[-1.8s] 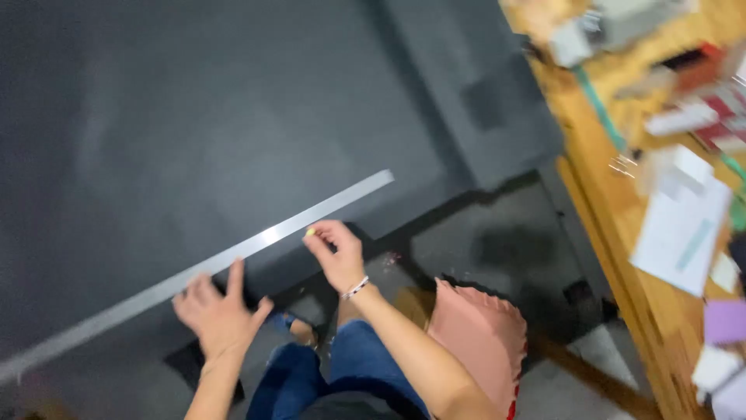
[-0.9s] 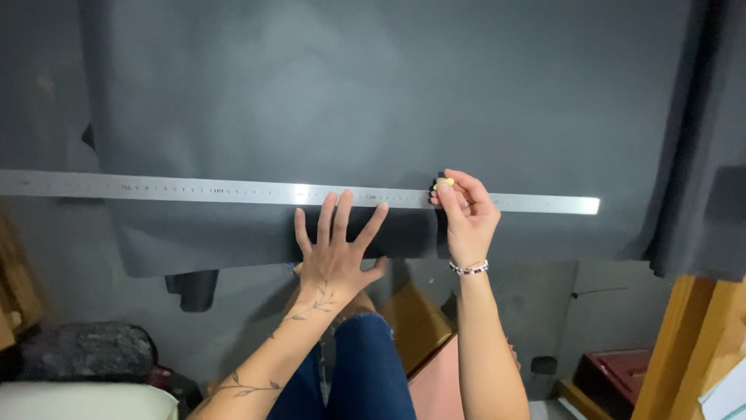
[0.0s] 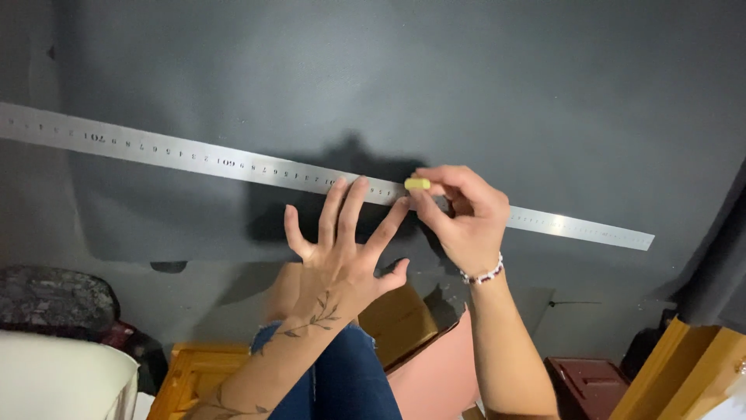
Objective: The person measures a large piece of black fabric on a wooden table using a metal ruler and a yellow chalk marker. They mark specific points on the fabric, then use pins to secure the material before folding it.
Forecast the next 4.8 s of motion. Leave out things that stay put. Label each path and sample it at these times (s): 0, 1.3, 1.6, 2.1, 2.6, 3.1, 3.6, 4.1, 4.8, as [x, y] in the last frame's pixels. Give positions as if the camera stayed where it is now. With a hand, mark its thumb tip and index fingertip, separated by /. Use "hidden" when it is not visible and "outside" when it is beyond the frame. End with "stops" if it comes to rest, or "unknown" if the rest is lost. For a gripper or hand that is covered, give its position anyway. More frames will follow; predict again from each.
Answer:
long metal ruler: [326, 181] [329, 176] [328, 176] [328, 170] [320, 171] [320, 169] [318, 170] [314, 171] [327, 81]
yellow chalk marker: [417, 183] [397, 176] [410, 167] [473, 148] [524, 262] [519, 258] [523, 259] [548, 276] [604, 190]
left hand: [401, 253]/[408, 200] [389, 252]/[403, 204] [387, 253]/[404, 201] [386, 253]/[406, 201] [377, 261]/[408, 208] [383, 262]/[396, 201] [297, 243]/[278, 197] [290, 251]/[266, 195] [328, 161]/[287, 72]
right hand: [413, 190]/[422, 171] [395, 179]/[399, 173] [410, 172]/[410, 159] [472, 151]/[484, 138] [531, 265]/[524, 264] [526, 260]/[514, 262] [530, 259]/[518, 265] [555, 272]/[544, 278] [626, 190]/[599, 192]

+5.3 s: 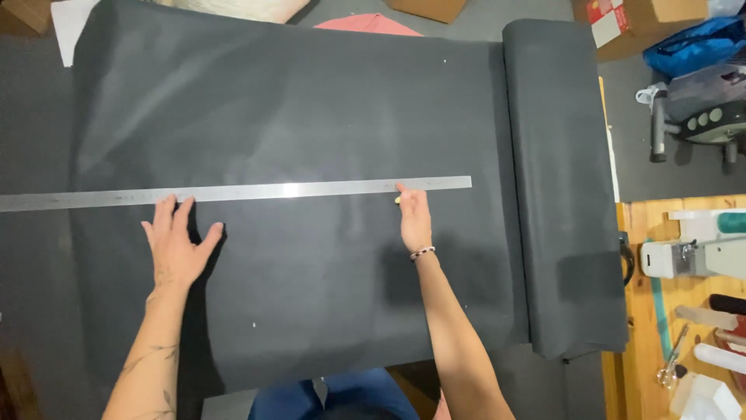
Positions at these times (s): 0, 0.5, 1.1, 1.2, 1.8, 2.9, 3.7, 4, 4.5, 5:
long metal ruler: [251, 192] [225, 249] [225, 249] [225, 249] [225, 249] [225, 249] [225, 249] [225, 249] [225, 249] [251, 246]
large black fabric: [344, 210] [339, 203] [347, 224] [351, 226] [349, 233] [331, 209] [343, 225] [348, 231] [334, 236] [338, 236]
left hand: [219, 226]/[190, 200] [99, 379]/[106, 408] [94, 396]/[111, 388] [96, 400]/[112, 392] outside outside [256, 118]/[256, 99] [187, 88]/[170, 52] [147, 88]/[141, 66] [220, 278]/[198, 250]
right hand: [404, 194]/[403, 203] [475, 335]/[469, 350] [489, 333]/[493, 351] [490, 336]/[494, 352] [491, 377]/[493, 388] [432, 337]/[436, 353] [434, 95]/[447, 83] [438, 89]/[447, 76] [439, 90]/[448, 76] [427, 226]/[431, 211]

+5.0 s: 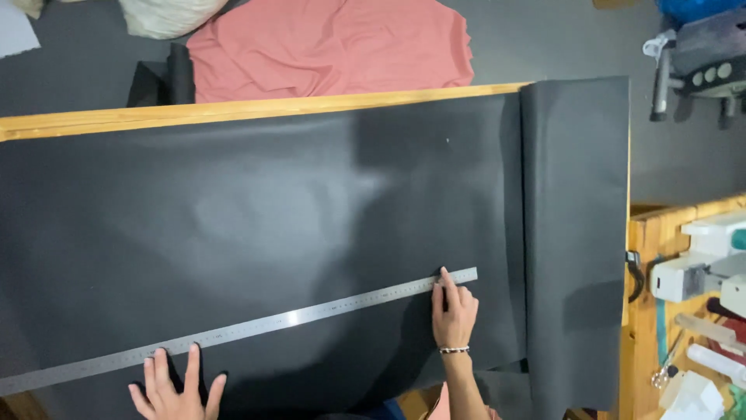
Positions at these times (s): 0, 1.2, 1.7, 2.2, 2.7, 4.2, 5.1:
long metal ruler: [251, 328] [249, 180] [254, 167] [256, 166] [251, 166] [207, 170] [181, 171]
yellow chalk marker: hidden [443, 182] [444, 181] [445, 182] [446, 182] [448, 179] [240, 173]
left hand: [222, 373]/[193, 348] [158, 230]/[115, 203] [161, 214]/[115, 183] [166, 217]/[121, 190] [162, 219]/[121, 188] [168, 223]/[130, 186] [166, 219]/[123, 184]
right hand: [438, 284]/[442, 269] [422, 169]/[436, 153] [423, 170]/[438, 151] [423, 170]/[440, 152] [423, 170]/[440, 152] [427, 169]/[437, 150] [242, 179]/[233, 170]

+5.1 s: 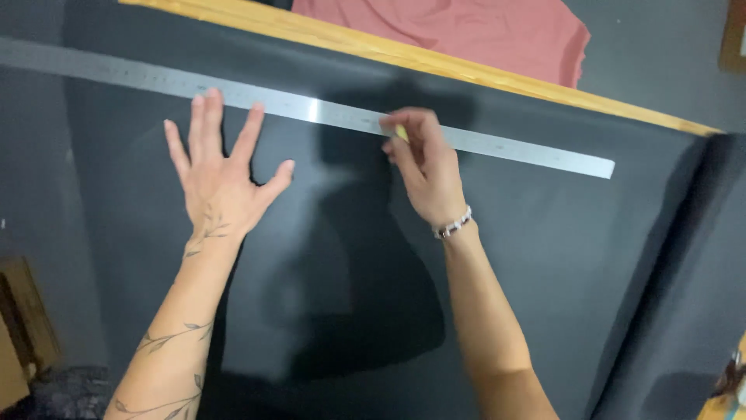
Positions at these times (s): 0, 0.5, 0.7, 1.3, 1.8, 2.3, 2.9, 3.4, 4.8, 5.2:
long metal ruler: [305, 108] [278, 101] [277, 102] [275, 102] [275, 103] [276, 103] [278, 172] [259, 218] [305, 296] [314, 289]
yellow chalk marker: [401, 133] [338, 95] [334, 96] [330, 98] [330, 96] [382, 57] [377, 277] [392, 406] hidden hidden
left hand: [289, 162]/[260, 105] [289, 157]/[255, 101] [290, 158]/[254, 100] [292, 160]/[254, 100] [293, 159]/[254, 101] [288, 154]/[250, 99] [275, 168]/[248, 142] [297, 324]/[281, 283] [290, 383]/[287, 338] [358, 379]/[331, 307]
right hand: [401, 141]/[394, 128] [347, 102]/[342, 95] [345, 99]/[339, 96] [339, 92]/[339, 94] [339, 91]/[338, 93] [398, 53]/[391, 60] [383, 264]/[381, 258] [398, 391]/[392, 387] outside [473, 408]/[471, 401]

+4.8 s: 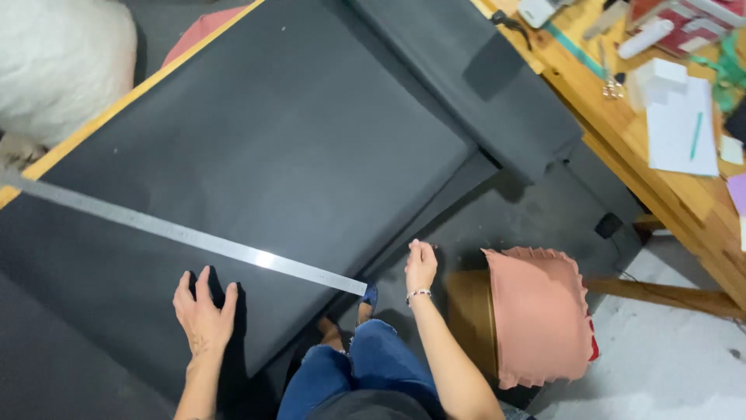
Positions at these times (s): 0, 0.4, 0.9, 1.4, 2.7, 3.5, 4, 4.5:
long metal ruler: [175, 232] [189, 232] [265, 154] [323, 111] [317, 99] stops
small translucent pin container: [605, 20] [605, 20] [605, 20] [605, 20] [605, 20] [422, 102] [317, 197] [273, 221]
left hand: [231, 286]/[207, 268] [264, 249]/[208, 231] [350, 197]/[313, 163] [383, 143]/[359, 121] [343, 186]/[317, 177] [414, 159]/[384, 128] [319, 206]/[319, 185] [274, 234]/[272, 215]
right hand: [414, 242]/[406, 249] [383, 208]/[382, 207] [406, 149]/[406, 147] [410, 155]/[409, 146] [613, 65]/[625, 56] [448, 97]/[442, 84] [330, 187]/[320, 181] [279, 218]/[275, 208]

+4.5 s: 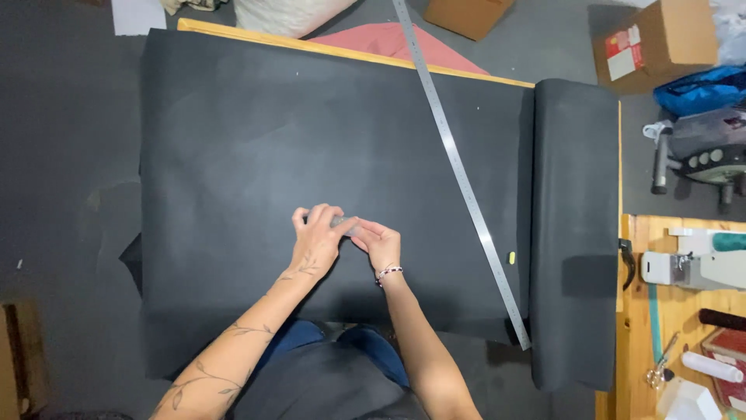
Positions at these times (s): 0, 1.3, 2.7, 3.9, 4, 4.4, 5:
large black fabric: [367, 198] [367, 198] [371, 222] [368, 208] [367, 206] [364, 198] [360, 193]
small translucent pin container: [346, 225] [388, 210] stops
left hand: [339, 236]/[352, 224] [357, 212]/[366, 195] [306, 85]/[300, 59] [304, 76]/[302, 65] [304, 73]/[302, 64] [303, 71]/[303, 68] [300, 65]/[301, 49]
right hand: [354, 229]/[357, 218] [439, 248]/[445, 241] [306, 102]/[309, 102] [304, 96]/[305, 96] [304, 95]/[305, 96] [306, 87]/[305, 92] [310, 91]/[317, 91]

